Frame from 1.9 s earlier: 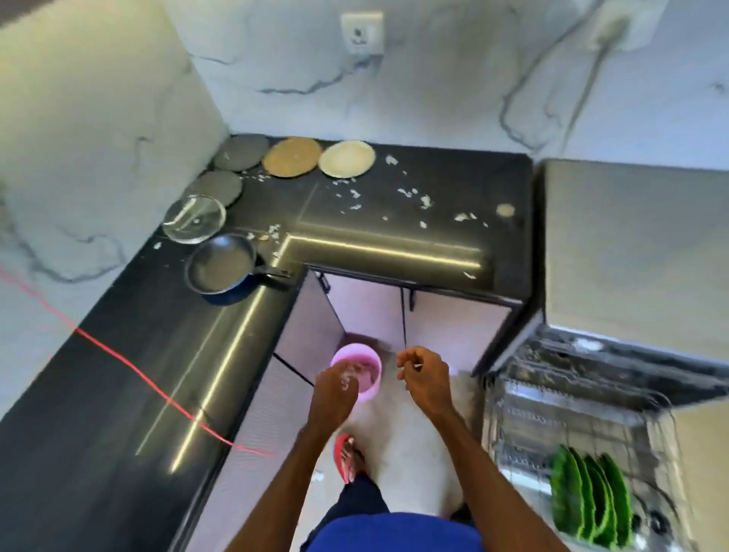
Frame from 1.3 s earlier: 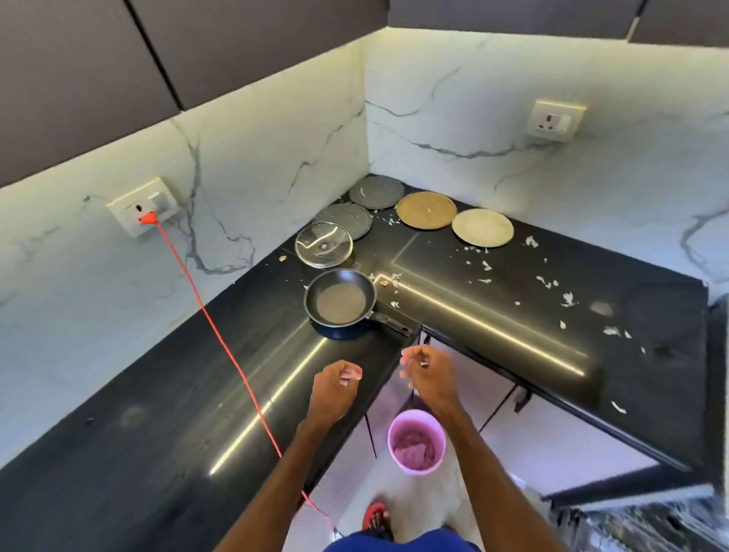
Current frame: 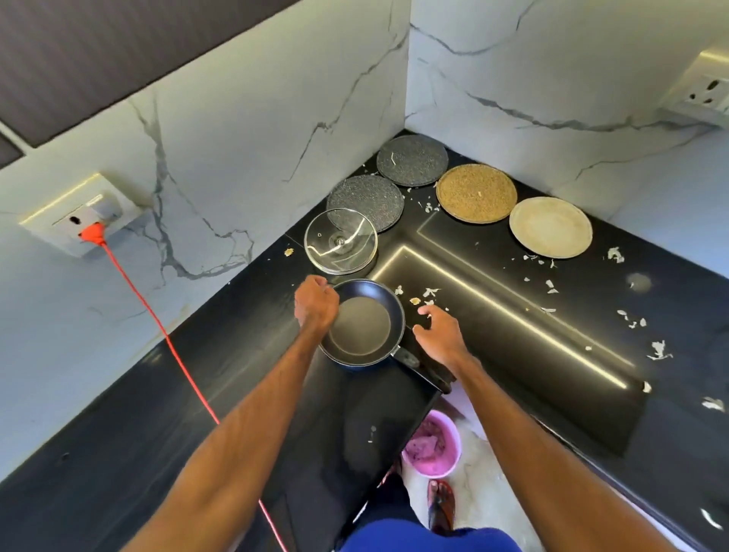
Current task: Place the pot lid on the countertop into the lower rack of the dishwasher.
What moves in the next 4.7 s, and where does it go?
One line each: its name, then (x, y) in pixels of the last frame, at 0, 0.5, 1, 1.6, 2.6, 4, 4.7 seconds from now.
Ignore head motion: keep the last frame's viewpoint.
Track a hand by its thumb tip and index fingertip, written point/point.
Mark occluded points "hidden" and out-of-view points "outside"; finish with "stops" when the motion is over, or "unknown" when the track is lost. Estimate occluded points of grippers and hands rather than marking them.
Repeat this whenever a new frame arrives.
glass pot lid with black knob: (341, 241) (340, 241) (341, 234) (373, 251) outside outside outside
left hand: (326, 292)/(328, 285) (324, 272)/(326, 279) (315, 244)/(327, 256) (356, 279)/(361, 276) outside outside outside
right hand: (419, 330)/(421, 314) (403, 333)/(415, 326) (407, 334)/(415, 327) (420, 296)/(426, 309) outside outside outside

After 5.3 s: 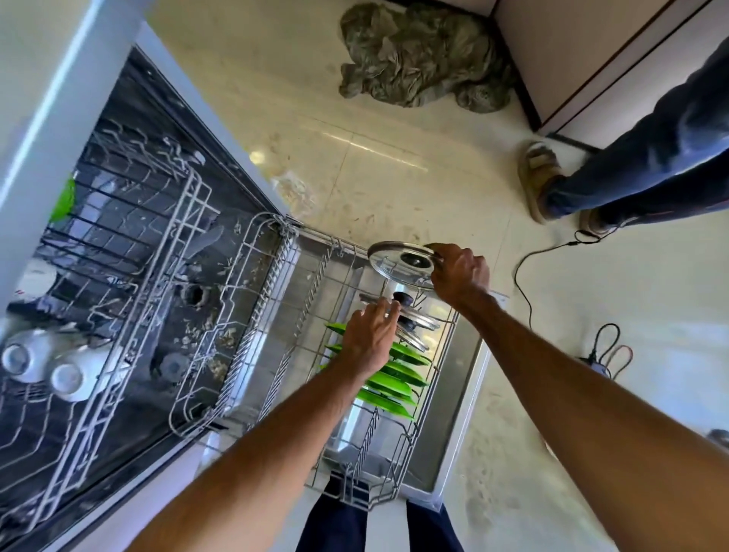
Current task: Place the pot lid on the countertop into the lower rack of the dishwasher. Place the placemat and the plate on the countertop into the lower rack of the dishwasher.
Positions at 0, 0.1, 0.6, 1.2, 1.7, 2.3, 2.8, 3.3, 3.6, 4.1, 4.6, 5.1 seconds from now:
glass pot lid with black knob: (410, 265) (405, 265) (391, 275) (402, 270) (407, 273) (412, 275) (402, 286) (408, 287) (413, 294) stops
left hand: (379, 341)/(395, 294) (373, 344)/(389, 297) (370, 350)/(388, 298) (371, 349)/(388, 298) (371, 350)/(387, 296) (370, 350)/(387, 296) (370, 349)/(389, 294) (374, 352)/(385, 297) (376, 385)/(376, 331) outside/(342, 516) outside unknown
right hand: (441, 266)/(434, 254) (434, 266)/(426, 251) (413, 282)/(399, 257) (427, 275)/(418, 254) (436, 286)/(427, 261) (451, 295)/(439, 272) (445, 308)/(424, 285) (450, 316)/(448, 285) (448, 358)/(448, 335) (439, 504)/(418, 473) outside unknown

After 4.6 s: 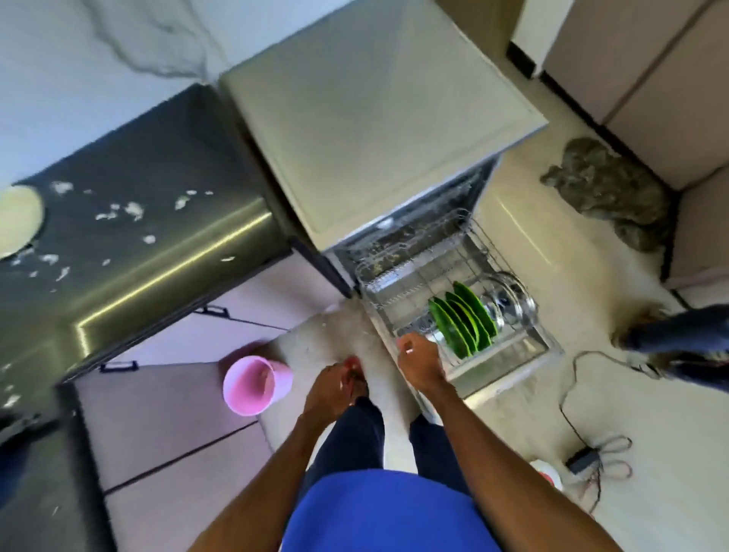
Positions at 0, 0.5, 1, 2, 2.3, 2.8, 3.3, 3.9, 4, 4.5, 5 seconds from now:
cream white plate: (14, 221) (14, 221) (14, 221) (14, 221) (14, 221) (14, 221) (30, 233) (45, 246) (54, 243) (82, 242) (33, 236)
left hand: (350, 387)/(345, 379) (179, 347)/(185, 334) (58, 365)/(59, 352) (35, 346)/(38, 334) (24, 332)/(26, 324) (35, 330)/(27, 325) outside outside outside outside outside
right hand: (405, 349)/(398, 351) (196, 326)/(184, 324) (75, 311)/(65, 314) (53, 297)/(39, 303) (38, 273)/(39, 281) (16, 269)/(8, 246) (28, 258)/(24, 261) (21, 250)/(21, 252) (18, 240)/(14, 233) (64, 233)/(78, 221) outside

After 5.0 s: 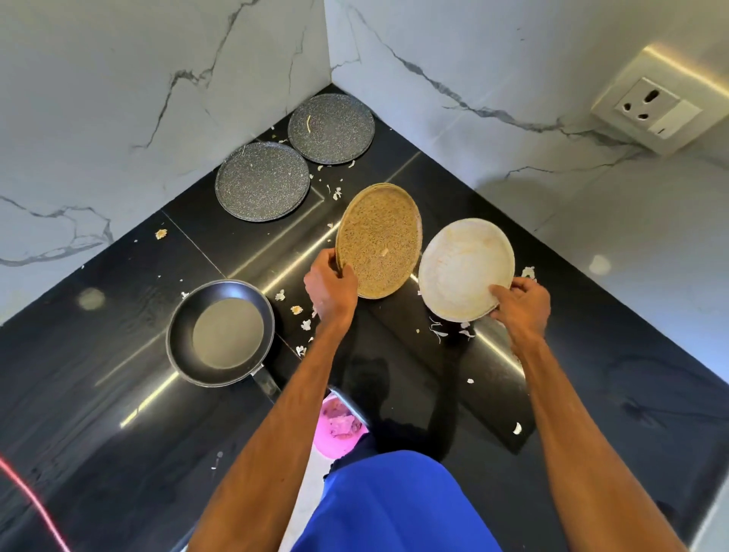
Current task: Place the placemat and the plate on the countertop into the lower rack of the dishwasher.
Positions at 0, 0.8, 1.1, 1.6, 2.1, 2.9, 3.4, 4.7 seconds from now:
round tan speckled plate (placemat): (379, 240) (378, 255) (392, 316) (472, 474) outside outside outside outside
cream white plate: (466, 270) (494, 302) (534, 379) outside outside outside outside outside
left hand: (348, 268)/(345, 261) (353, 297)/(339, 296) (366, 363)/(349, 351) (429, 547)/(423, 508) outside outside outside outside
right hand: (492, 290)/(505, 282) (509, 330)/(525, 327) (546, 414)/(566, 411) outside outside outside outside outside

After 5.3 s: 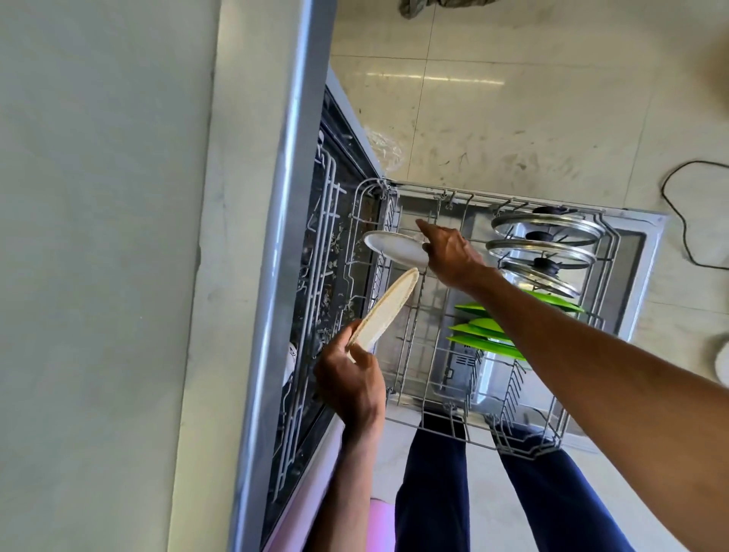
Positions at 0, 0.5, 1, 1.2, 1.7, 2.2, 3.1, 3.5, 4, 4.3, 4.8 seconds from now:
round tan speckled plate (placemat): (383, 313) (423, 285) (517, 185) (500, 224) (510, 235) (511, 235) (510, 249) (495, 260) (481, 263) (446, 260) (421, 260)
cream white plate: (400, 249) (433, 258) (433, 258) (438, 259) (421, 261) (440, 257) (443, 301) (426, 298) (414, 295) stops
left hand: (351, 344)/(351, 319) (372, 294)/(384, 267) (403, 252)/(407, 217) (418, 258)/(430, 235) (393, 244)/(390, 237) (392, 228)/(393, 231) (408, 273)/(405, 274) (390, 283)/(390, 284) (373, 279)/(371, 271) (384, 280)/(376, 262) (384, 284)/(382, 261)
right hand: (430, 247)/(425, 219) (442, 275)/(426, 264) (537, 200)/(537, 208) (514, 221)/(510, 218) (534, 234)/(526, 225) (530, 235)/(525, 225) (522, 245)/(515, 231) (516, 253)/(504, 240) (506, 255)/(492, 240) (470, 245)/(454, 240) (444, 239)/(437, 226)

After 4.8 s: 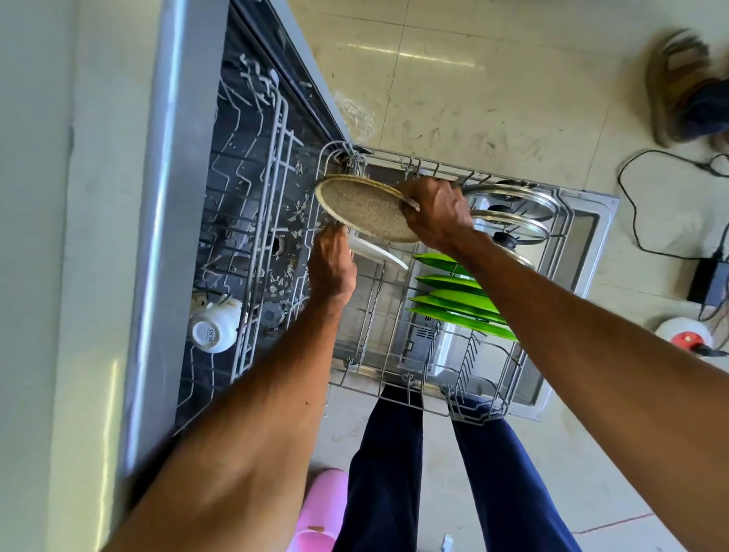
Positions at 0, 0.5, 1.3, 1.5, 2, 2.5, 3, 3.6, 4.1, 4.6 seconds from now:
round tan speckled plate (placemat): (369, 208) (364, 209) (348, 208) (348, 213) (361, 231) (366, 222) (358, 220) stops
cream white plate: (369, 249) (366, 254) (365, 253) (365, 253) (365, 254) (368, 245) (359, 247) (341, 235) (352, 244) (356, 248)
left hand: (344, 249)/(343, 226) (345, 253)/(338, 237) (345, 249)/(338, 236) (345, 249)/(338, 237) (344, 248)/(337, 234) (358, 247)/(346, 218) (343, 262)/(330, 233) (339, 257)/(317, 230) (339, 264)/(317, 239) (348, 271)/(331, 247)
right hand: (404, 202)/(398, 189) (397, 199)/(387, 185) (377, 200)/(361, 181) (373, 206)/(358, 186) (379, 227)/(372, 218) (418, 226)/(408, 212) (387, 252)/(394, 238) (363, 225)/(360, 217) (373, 235)/(378, 231) (410, 250)/(396, 249)

